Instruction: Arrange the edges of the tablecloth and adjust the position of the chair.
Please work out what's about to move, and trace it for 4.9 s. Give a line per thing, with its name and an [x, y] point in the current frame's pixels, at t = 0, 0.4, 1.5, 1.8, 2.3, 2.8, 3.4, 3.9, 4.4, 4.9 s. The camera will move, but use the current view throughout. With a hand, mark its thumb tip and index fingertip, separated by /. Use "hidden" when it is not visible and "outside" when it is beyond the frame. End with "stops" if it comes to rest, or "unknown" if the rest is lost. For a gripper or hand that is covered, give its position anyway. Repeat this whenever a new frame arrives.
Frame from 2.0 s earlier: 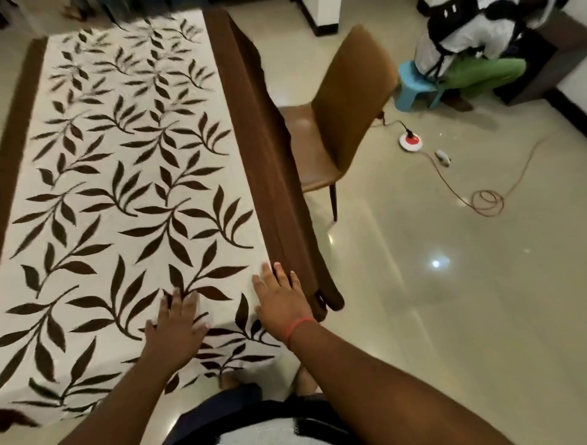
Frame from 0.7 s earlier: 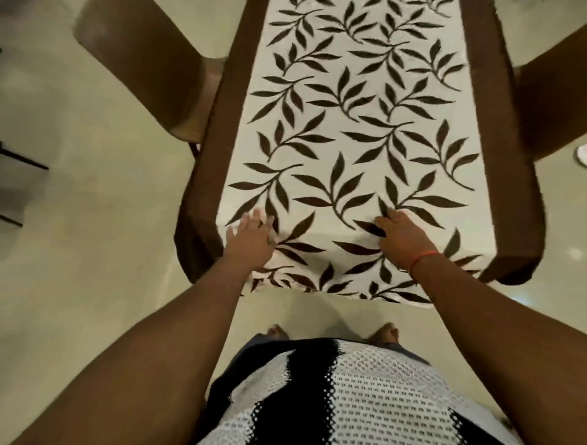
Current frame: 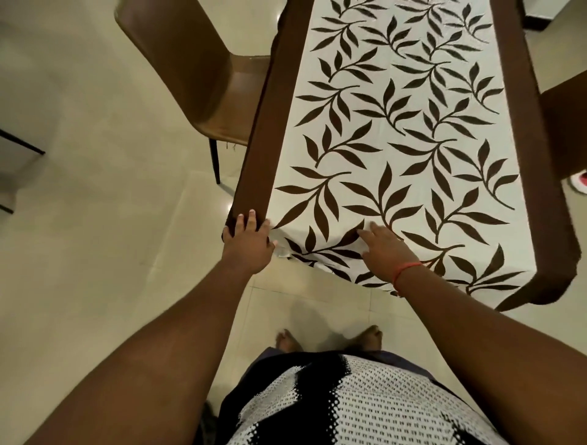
left hand: [272, 239]/[266, 219] [338, 241]/[329, 215] [566, 221]/[538, 192] [569, 211]/[527, 190] outside/[576, 234] outside outside outside outside/[563, 39] outside/[545, 0]
right hand: [366, 251]/[360, 228] [419, 259]/[412, 236] outside/[573, 202] outside/[567, 186] outside outside outside outside [577, 12]/[552, 8] outside

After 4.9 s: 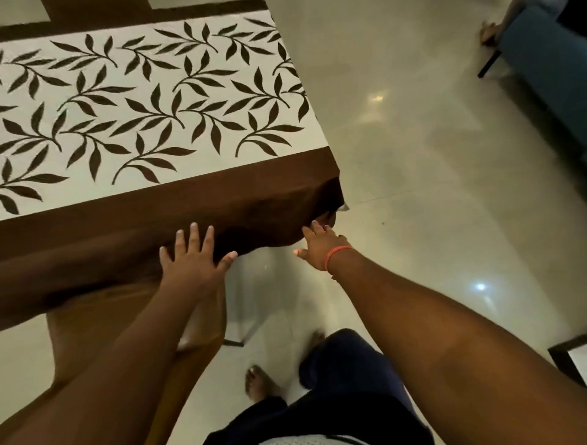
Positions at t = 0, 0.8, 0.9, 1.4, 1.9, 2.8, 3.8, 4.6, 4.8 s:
brown and white leaf-patterned tablecloth: [101, 128] [178, 149] [184, 148] [178, 151] [130, 133] stops
left hand: [231, 251]/[209, 226] [323, 192]/[315, 160] [324, 192]/[316, 160] [327, 191]/[317, 160] [333, 180]/[316, 156] [294, 133]/[268, 123] [375, 112]/[351, 121] outside/[294, 3] outside
right hand: [296, 250]/[305, 226] [336, 222]/[334, 219] [347, 231]/[345, 226] [329, 205]/[323, 206] [351, 160]/[348, 154] [304, 118]/[288, 112] [354, 72]/[331, 70] outside outside

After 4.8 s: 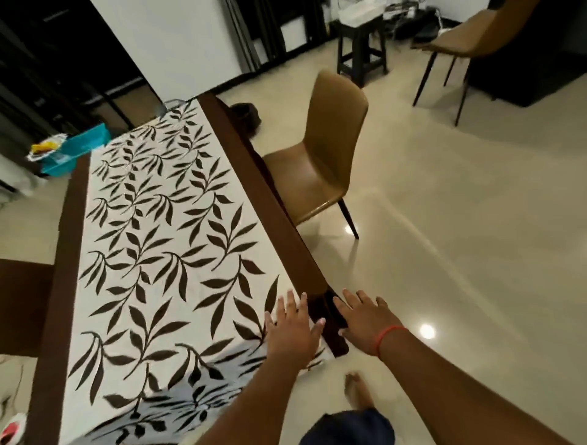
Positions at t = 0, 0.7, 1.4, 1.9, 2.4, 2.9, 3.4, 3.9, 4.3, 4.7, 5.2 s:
left hand: [321, 319]/[302, 294] [308, 251]/[292, 239] [320, 240]/[297, 238] [341, 107]/[320, 111] [326, 58]/[308, 70] [293, 46]/[278, 59] [259, 51]/[247, 62] [207, 71]/[199, 82] [186, 82]/[181, 91] [179, 95]/[180, 103] [156, 112]/[161, 119]
right hand: [340, 327]/[335, 295] [379, 236]/[364, 224] [360, 216]/[344, 209] [395, 119]/[387, 118] [368, 62]/[357, 61] [309, 43]/[297, 41] [269, 45]/[257, 47] [219, 65]/[209, 69] [190, 75]/[180, 82] [164, 92]/[154, 101] [141, 114]/[134, 124]

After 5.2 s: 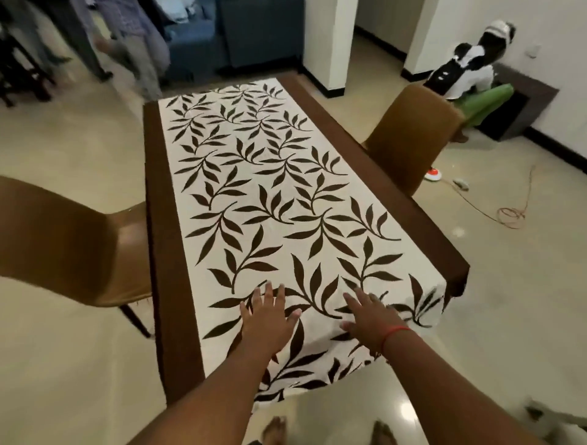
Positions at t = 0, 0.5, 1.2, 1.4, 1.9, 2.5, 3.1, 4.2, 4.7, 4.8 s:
left hand: [296, 308]/[279, 283] [296, 316]/[268, 296] [302, 322]/[270, 299] [302, 321]/[270, 299] [304, 334]/[272, 311] [301, 334]/[271, 317] [299, 332]/[271, 316] [362, 122]/[311, 87] [332, 179]/[298, 156] [323, 189]/[288, 171]
right hand: [341, 320]/[345, 289] [363, 276]/[361, 246] [364, 283]/[365, 249] [364, 282]/[365, 248] [367, 294]/[367, 259] [369, 299]/[368, 264] [369, 296]/[368, 261] [352, 121]/[357, 71] [342, 179]/[341, 147] [335, 190]/[331, 161]

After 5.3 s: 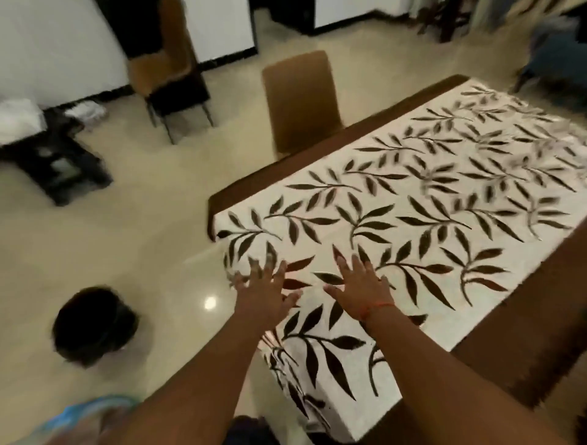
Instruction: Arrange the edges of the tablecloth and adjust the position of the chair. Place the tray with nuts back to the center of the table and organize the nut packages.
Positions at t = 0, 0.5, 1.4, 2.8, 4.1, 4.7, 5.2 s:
ornate silver pedestal tray: hidden hidden hidden hidden [462, 219] [463, 158] [472, 154]
left hand: [299, 289]/[282, 259] outside unknown
right hand: [324, 283]/[340, 255] [221, 432]/[218, 378] outside outside [536, 248]/[532, 221] [515, 175]/[511, 156] [527, 167]/[520, 152]

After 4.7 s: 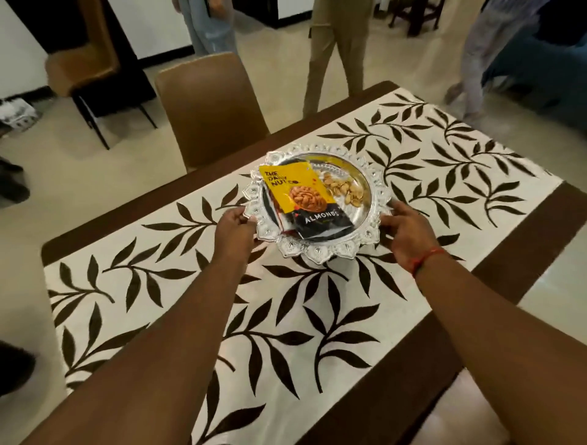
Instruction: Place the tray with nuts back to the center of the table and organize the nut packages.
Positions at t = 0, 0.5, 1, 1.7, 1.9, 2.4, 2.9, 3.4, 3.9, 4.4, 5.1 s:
ornate silver pedestal tray: [317, 202] [334, 195] stops
yellow and black almond packet: [305, 199] [305, 199] [315, 194] [312, 168] [297, 164] [166, 208] [217, 277] [240, 275] [259, 260] stops
red and orange snack packet: [280, 220] [280, 220] [291, 208] [303, 192] [285, 181] [168, 233] [209, 305] [208, 302] [204, 290] stops
small pile of loose nuts: [343, 188] [343, 188] [343, 188] [343, 188] [343, 188] [343, 188] [343, 188] [343, 188] [343, 188] [340, 193] [348, 203]
left hand: [252, 220]/[251, 210] [271, 211]/[271, 203] [293, 197]/[285, 197] [306, 189]/[302, 174] [280, 185]/[281, 169] [144, 242]/[142, 220] [193, 313]/[192, 295] [201, 324]/[200, 303] [240, 222]/[245, 214] [333, 207]/[334, 183] [324, 203]/[329, 198]
right hand: [375, 224]/[373, 199] [392, 213]/[386, 193] [333, 217]/[339, 189] [338, 201]/[330, 178] [337, 187]/[326, 164] [199, 256]/[179, 227] [253, 306]/[231, 288] [255, 316]/[246, 295] [296, 200]/[293, 196] [349, 195]/[339, 182] [359, 186]/[350, 188]

